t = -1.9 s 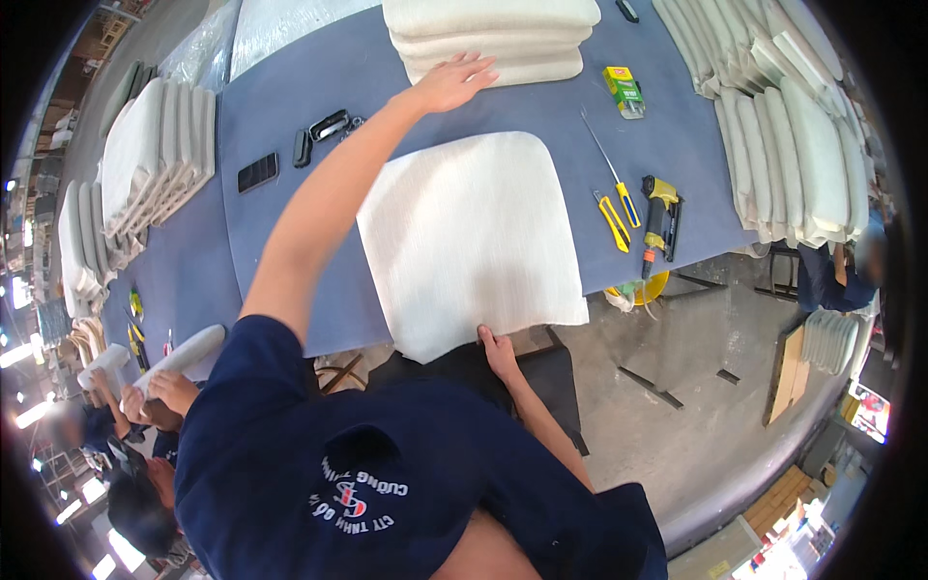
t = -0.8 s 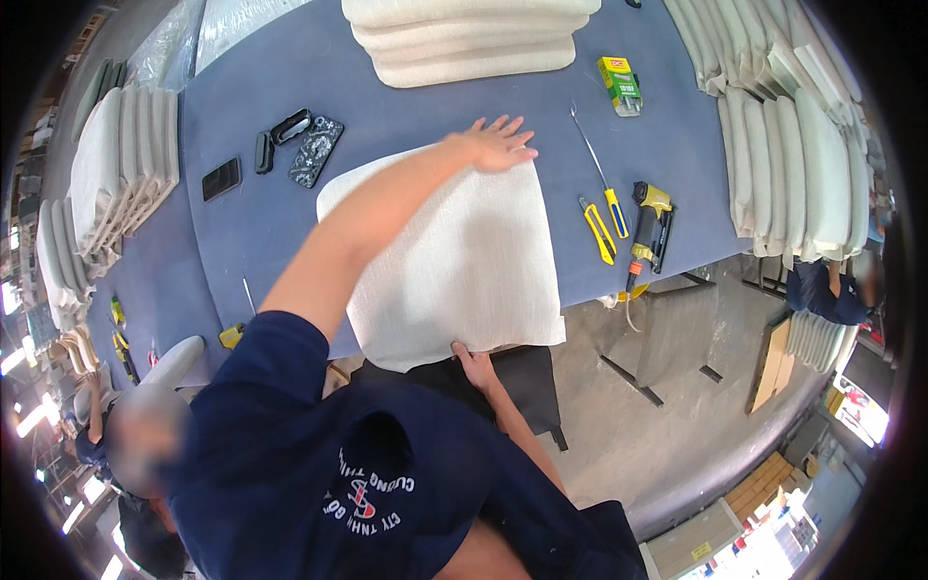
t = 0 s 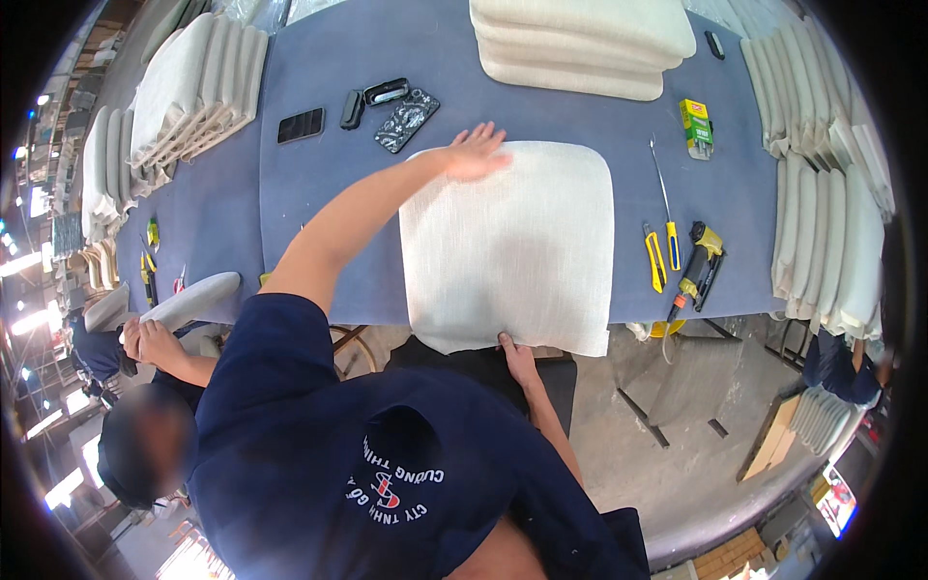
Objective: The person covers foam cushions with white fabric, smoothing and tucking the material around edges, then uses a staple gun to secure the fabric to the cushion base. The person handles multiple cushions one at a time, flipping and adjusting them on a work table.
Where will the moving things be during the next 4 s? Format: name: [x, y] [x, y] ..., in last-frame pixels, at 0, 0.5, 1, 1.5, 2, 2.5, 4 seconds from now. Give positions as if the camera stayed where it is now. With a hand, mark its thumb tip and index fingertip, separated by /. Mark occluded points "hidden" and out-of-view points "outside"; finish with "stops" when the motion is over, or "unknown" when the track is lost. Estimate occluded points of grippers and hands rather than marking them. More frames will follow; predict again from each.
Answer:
left hand: [508, 154]/[498, 132] [465, 104]/[460, 102] [509, 70]/[497, 72] [538, 68]/[533, 67] [595, 154]/[577, 138] [536, 135]/[525, 114] [502, 326]/[527, 302]
right hand: [502, 331]/[499, 343] [502, 330]/[498, 340] [501, 330]/[498, 340] [499, 331]/[493, 341] [499, 332]/[493, 343] [498, 334]/[492, 349] [496, 320]/[484, 332]

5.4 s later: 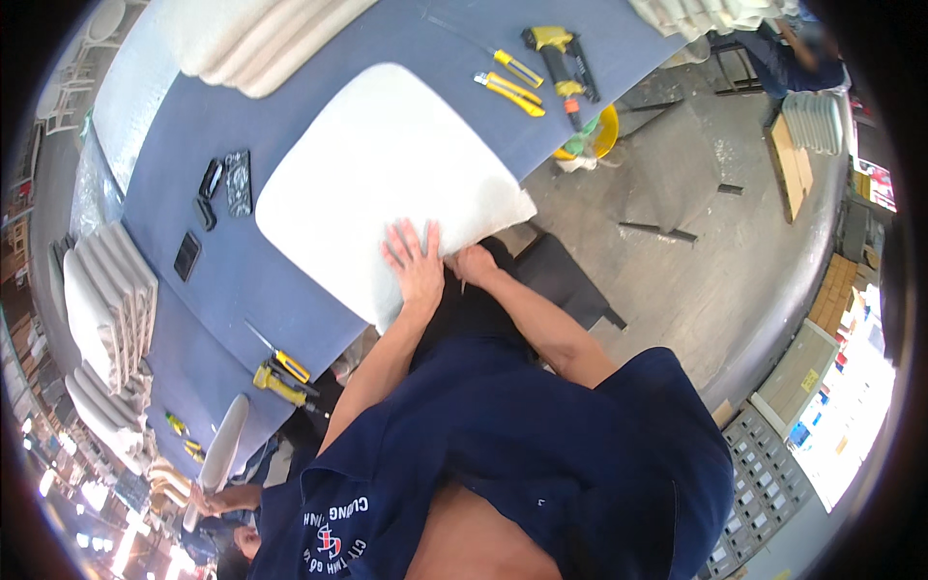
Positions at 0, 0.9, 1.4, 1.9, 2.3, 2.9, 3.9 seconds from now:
yellow and black pneumatic staple gun: [561, 64] [564, 62] [591, 57] [606, 131] [483, 301] [441, 300] [489, 261]
right hand: [448, 263]/[460, 261] [579, 62]/[565, 77] [566, 65]/[586, 55] [589, 152]/[592, 144] [475, 308]/[482, 285] [441, 306]/[447, 279] [481, 279]/[481, 254]

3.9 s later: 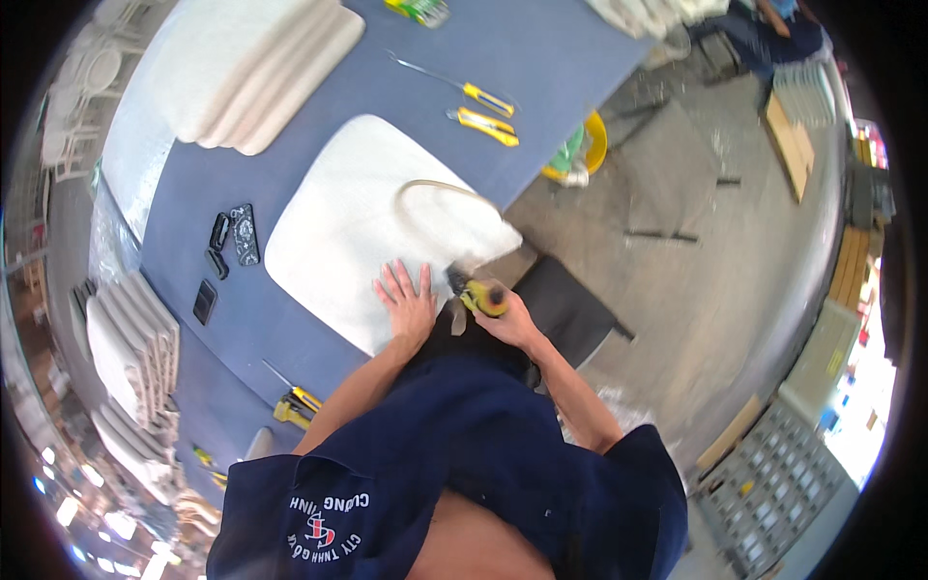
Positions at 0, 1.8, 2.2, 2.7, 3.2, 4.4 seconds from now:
white fabric-covered cushion: [380, 229] [298, 266] [291, 294] [292, 325] [317, 237] [388, 237]
yellow and black pneumatic staple gun: [480, 293] [506, 79] stops
left hand: [434, 294]/[422, 263] [181, 282]/[176, 260] [198, 307]/[192, 296] [236, 339]/[233, 331] [194, 292]/[183, 276] [335, 286]/[305, 285]
right hand: [474, 311]/[472, 287] [463, 294]/[410, 251] [415, 328]/[350, 261] [211, 331]/[182, 283] [441, 216]/[426, 195] [489, 167]/[492, 167]

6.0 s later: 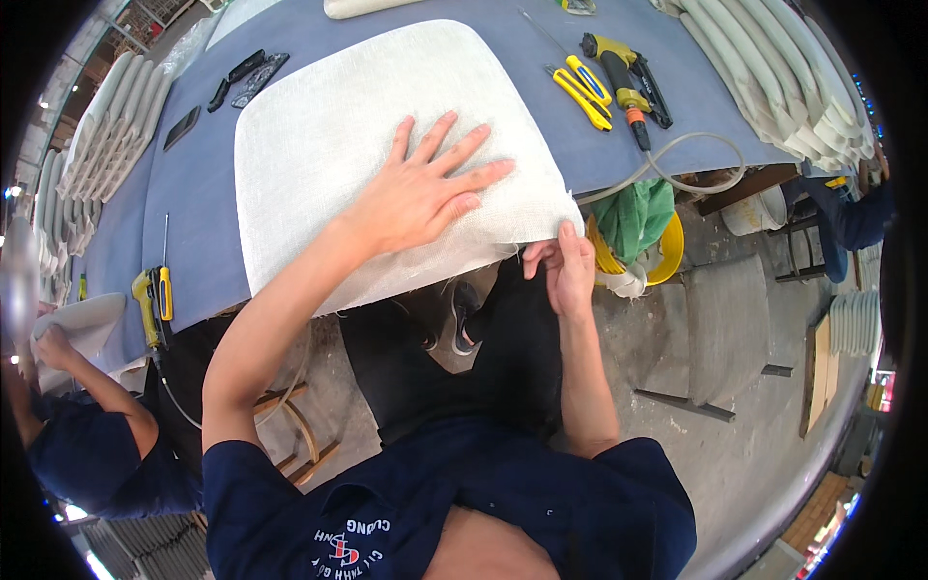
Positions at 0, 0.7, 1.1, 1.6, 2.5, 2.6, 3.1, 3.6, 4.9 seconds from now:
white fabric-covered cushion: [399, 162] [382, 161] [395, 161] [406, 164] [417, 173] [397, 172] [395, 162] [408, 170] [397, 169]
yellow and black pneumatic staple gun: [626, 80] [626, 80] [626, 80] [626, 80] [626, 80] [626, 80] [626, 80] [626, 80] [636, 250]
left hand: [475, 198]/[505, 164] [478, 199]/[503, 161] [390, 4]/[376, 16] [412, 13]/[407, 27] [436, 20]/[434, 18] [393, 27]/[390, 20] [488, 208]/[518, 163] [494, 234]/[526, 181] [492, 219]/[531, 167]
right hand: [570, 225]/[531, 241] [502, 241]/[496, 255] [499, 247]/[495, 259] [505, 253]/[500, 265] [508, 244]/[505, 259] [503, 242]/[500, 258] [496, 243]/[492, 254] [494, 247]/[479, 266] [585, 257]/[598, 232]

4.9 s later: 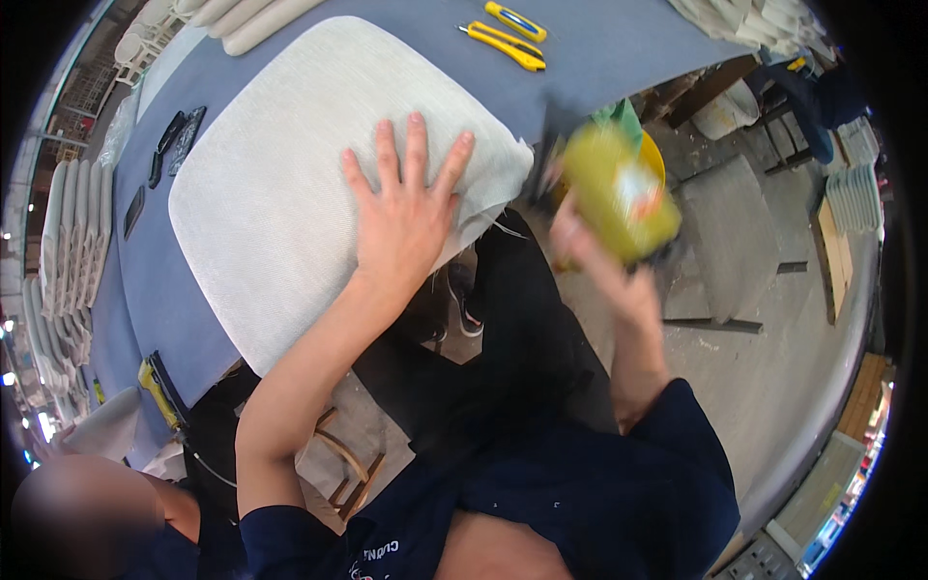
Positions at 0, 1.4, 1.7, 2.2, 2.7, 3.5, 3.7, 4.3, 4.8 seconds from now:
white fabric-covered cushion: [334, 181] [323, 189] [297, 211] [317, 200] [328, 203] [336, 184] [335, 184] [333, 178] [342, 161]
yellow and black pneumatic staple gun: [609, 188] [611, 31] [611, 42] stops
left hand: [447, 199]/[468, 133] [261, 328]/[244, 297] [268, 351]/[251, 318] [326, 366]/[344, 344] [352, 345]/[385, 345] [359, 355]/[362, 353] [359, 356]/[362, 351] [324, 369]/[339, 373] [195, 94]/[200, 88]
right hand: [554, 212]/[561, 179] [612, 49]/[624, 23] [572, 186]/[575, 157] [509, 220]/[492, 215] [459, 301]/[444, 301] [408, 274]/[404, 302] [404, 266]/[399, 308] [399, 274]/[407, 308] [402, 266]/[412, 296]

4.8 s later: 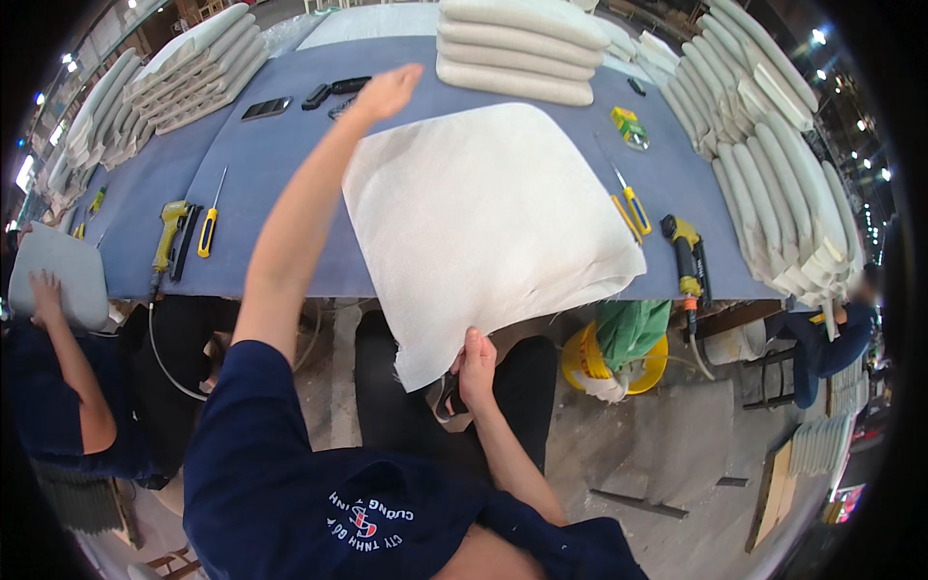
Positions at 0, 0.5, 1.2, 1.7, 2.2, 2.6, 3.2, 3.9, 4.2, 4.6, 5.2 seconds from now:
white fabric-covered cushion: [481, 228] [488, 225] [488, 235] [497, 235] [509, 230] [500, 242] [494, 255] [491, 231] [479, 224] [488, 232] [613, 296]
yellow and black pneumatic staple gun: [686, 258] [686, 258] [686, 258] [686, 258] [694, 260] [553, 372] [503, 371] [690, 245] [706, 262] stops
left hand: [422, 88]/[419, 84] [410, 113]/[405, 118] [481, 276]/[505, 238] [472, 321]/[511, 284] [470, 313]/[515, 275] [454, 316]/[503, 279] [449, 314]/[507, 276] [394, 215]/[375, 175] [368, 161]/[349, 146] [356, 138]/[350, 128] [528, 518]/[492, 504]
right hand: [470, 328]/[457, 353] [472, 329]/[459, 353] [460, 332]/[446, 356] [460, 334]/[453, 361] [680, 261]/[700, 247] [520, 388]/[536, 369] [465, 386]/[484, 356] [659, 255]/[674, 243] [614, 268]/[618, 256] [518, 340]/[479, 317] [495, 425]/[467, 393]

